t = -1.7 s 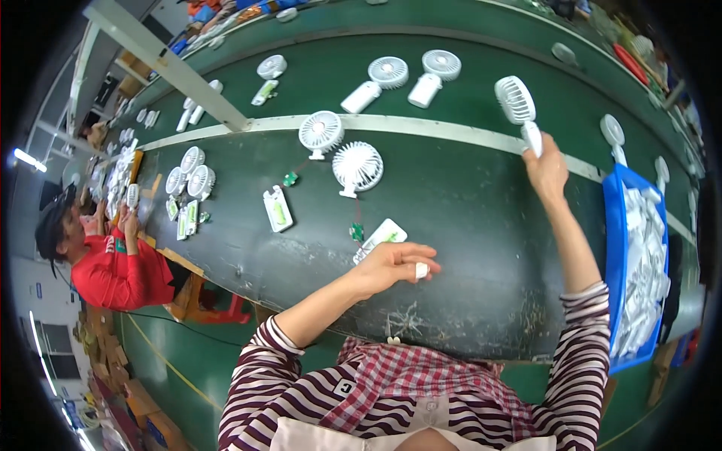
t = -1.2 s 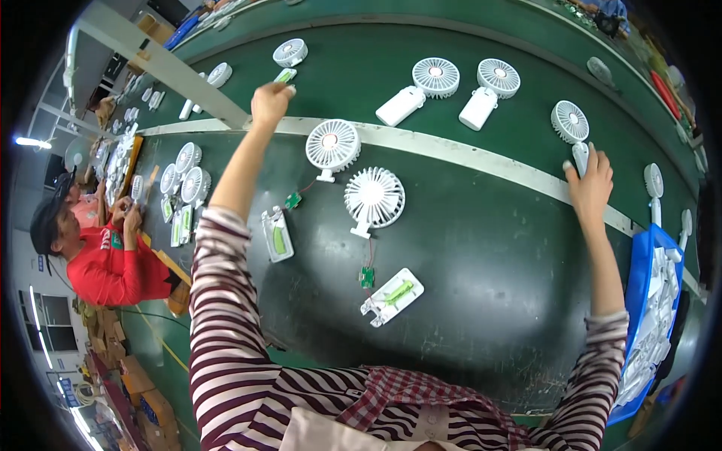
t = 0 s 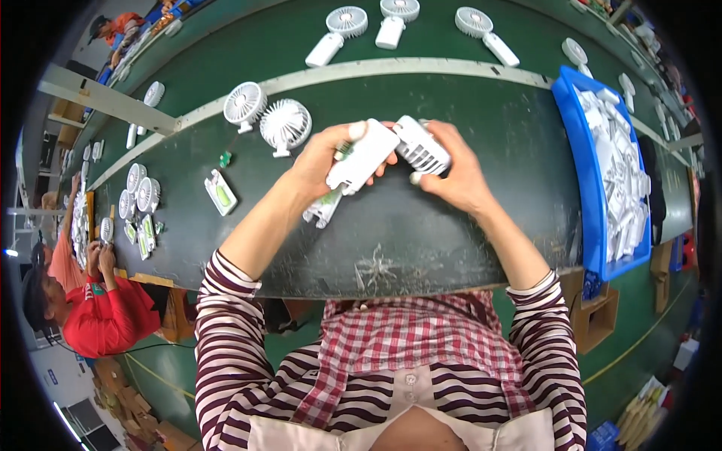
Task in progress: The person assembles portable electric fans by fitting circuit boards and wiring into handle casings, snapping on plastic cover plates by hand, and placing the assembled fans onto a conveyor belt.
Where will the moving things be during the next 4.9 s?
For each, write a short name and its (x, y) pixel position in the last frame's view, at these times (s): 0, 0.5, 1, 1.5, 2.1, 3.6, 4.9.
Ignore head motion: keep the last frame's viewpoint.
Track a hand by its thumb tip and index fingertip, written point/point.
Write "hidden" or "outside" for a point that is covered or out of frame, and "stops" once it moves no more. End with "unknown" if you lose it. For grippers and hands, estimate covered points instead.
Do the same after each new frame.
white fan with wired handle casing: (406, 144) (484, 223) (514, 198) (501, 153) (459, 189) (397, 190) (415, 264)
left hand: (364, 125)/(395, 130) (351, 190)/(346, 168) (404, 231)/(439, 192) (417, 227)/(400, 217) (413, 231)/(414, 221) (389, 199)/(401, 204) (433, 231)/(432, 241)
right hand: (423, 177)/(428, 127) (504, 237)/(511, 191) (533, 200)/(543, 161) (531, 143)/(533, 110) (499, 139)/(483, 128) (427, 227)/(425, 208) (433, 235)/(428, 229)

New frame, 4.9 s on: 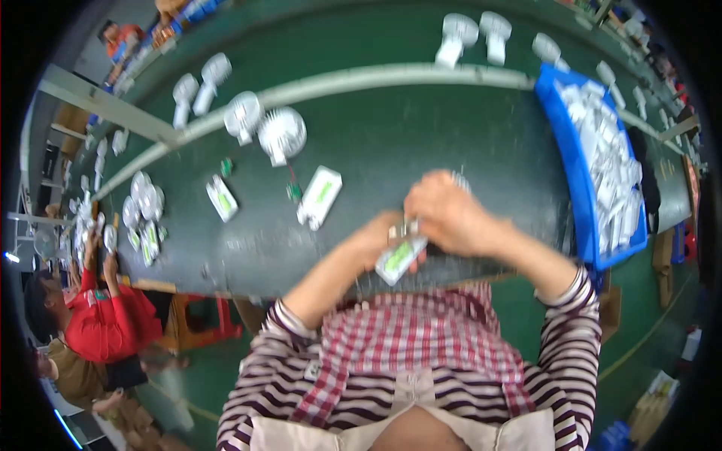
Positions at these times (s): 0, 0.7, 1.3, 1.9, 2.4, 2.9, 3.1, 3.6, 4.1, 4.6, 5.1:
white fan with wired handle casing: (404, 250) (420, 199) (411, 189) (413, 200) (413, 200) (413, 199) (413, 200) (412, 205) (414, 209) (418, 209) (415, 215)
left hand: (423, 225)/(424, 236) (413, 205)/(426, 214) (408, 199)/(421, 199) (398, 200)/(419, 203) (402, 204)/(424, 207) (403, 206)/(423, 211) (406, 207)/(423, 212) (409, 219)/(419, 223) (413, 228)/(419, 227) (396, 216)/(421, 223) (409, 241)/(421, 235)
right hand: (422, 226)/(417, 220) (431, 238)/(427, 230) (430, 233)/(429, 227) (440, 215)/(435, 209) (438, 220)/(436, 214) (436, 221)/(434, 214) (435, 222)/(433, 216) (437, 230)/(428, 223) (436, 236)/(432, 230) (437, 234)/(437, 231) (435, 243)/(434, 238)

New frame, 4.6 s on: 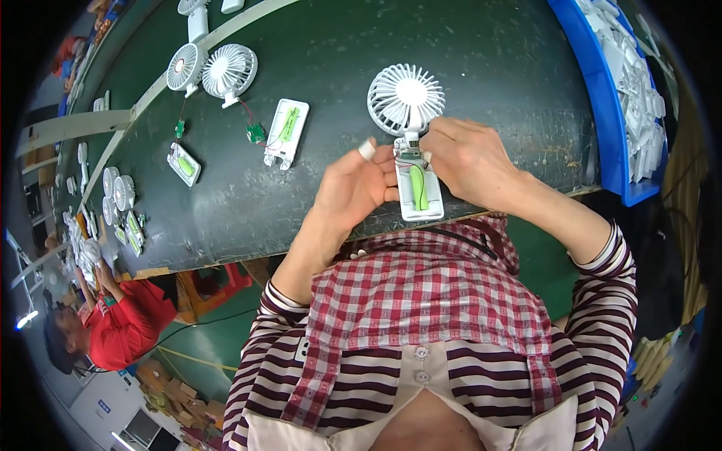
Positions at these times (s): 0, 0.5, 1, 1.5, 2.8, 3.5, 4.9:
white fan with wired handle casing: (408, 129) (407, 135) (412, 125) (391, 135) (396, 122) stops
white plastic cover plate: hidden hidden hidden hidden (485, 85) (448, 150) (420, 168)
left hand: (380, 142)/(415, 146) (403, 168)/(417, 159) (408, 143)/(419, 145) (394, 155)/(406, 146) (401, 139)/(413, 136) (410, 146)/(421, 140) (409, 134)/(422, 138)
right hand: (437, 158)/(437, 154) (436, 169)/(434, 162) (436, 164)/(440, 158) (437, 161)/(439, 148) (536, 101)/(521, 57) (453, 176)/(463, 134) (417, 188)/(432, 145)

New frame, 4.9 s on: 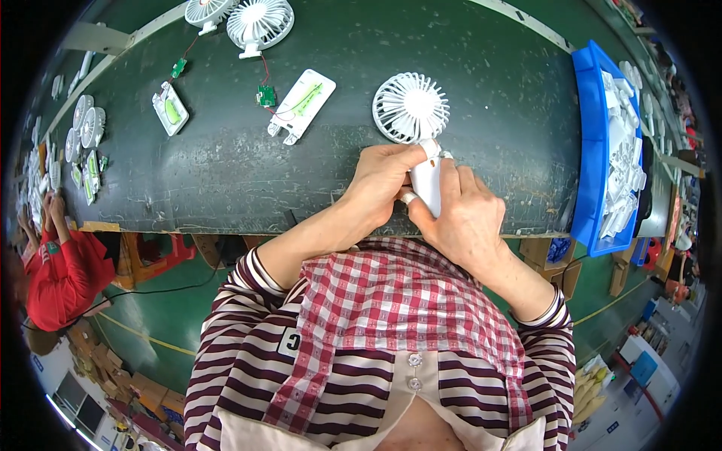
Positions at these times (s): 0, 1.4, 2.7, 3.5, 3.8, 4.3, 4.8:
white fan with wired handle casing: (416, 131) (419, 129) (502, 136) (525, 106) (484, 50) outside (595, 35)
white plastic cover plate: (426, 180) (428, 180) (468, 187) (475, 157) (461, 112) outside (576, 26)
left hand: (426, 146)/(432, 152) (421, 144)/(426, 148) (427, 141)/(433, 137) (428, 122)/(432, 109) (397, 83)/(410, 85) (369, 117)/(375, 108) (369, 61)/(373, 61)
right hand: (419, 199)/(446, 163) (416, 221)/(449, 176) (416, 173)/(414, 160) (419, 146)/(418, 132) (425, 114)/(421, 102) outside (421, 23)/outside

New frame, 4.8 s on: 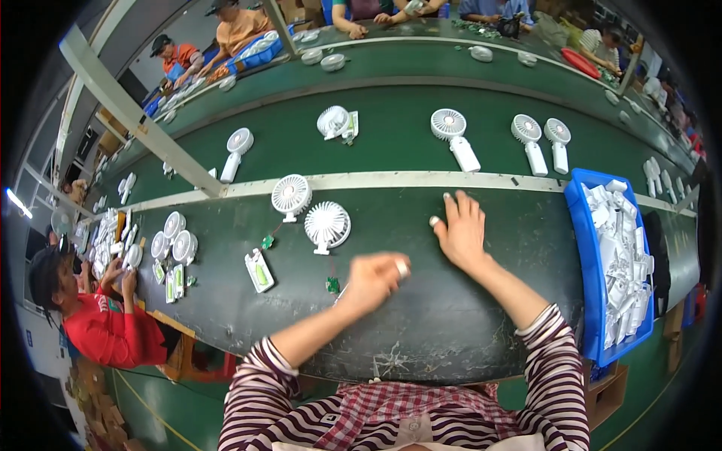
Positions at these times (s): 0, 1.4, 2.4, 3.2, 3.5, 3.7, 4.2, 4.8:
white fan with wired handle casing: (337, 123) (373, 124) (489, 314) (498, 295) (483, 317) (456, 342) (447, 329) (443, 326)
left hand: (400, 262)/(403, 261) (358, 125)/(355, 129) (406, 294)/(423, 273) (408, 323)/(416, 304) (424, 323)/(436, 322) (429, 310)/(436, 315) (445, 341)/(449, 329) (436, 319)/(439, 321)
right hand: (437, 220)/(449, 194) (429, 232)/(443, 208) (500, 295)/(511, 267) (522, 270)/(533, 236) (521, 282)/(523, 253) (499, 312)/(499, 279) (473, 264)/(467, 256) (461, 264)/(459, 255)

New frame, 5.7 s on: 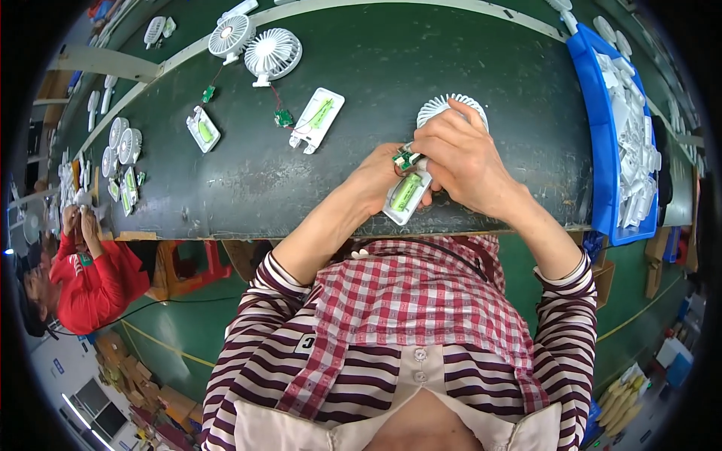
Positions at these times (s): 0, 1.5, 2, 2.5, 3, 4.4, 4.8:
white fan with wired handle casing: (415, 171) (424, 130) (425, 131) (425, 130) (425, 134) (426, 140) (428, 141)
left hand: (425, 151)/(433, 168) (421, 139)/(432, 145) (411, 132)/(431, 142) (412, 132)/(431, 143) (409, 139)/(427, 146) (424, 169)/(432, 166) (426, 183)/(435, 167)
right hand: (432, 160)/(422, 148) (448, 167)/(446, 162) (458, 151)/(452, 141) (456, 153)/(448, 143) (452, 165)/(445, 154) (448, 180)/(444, 170) (450, 173)/(446, 164)

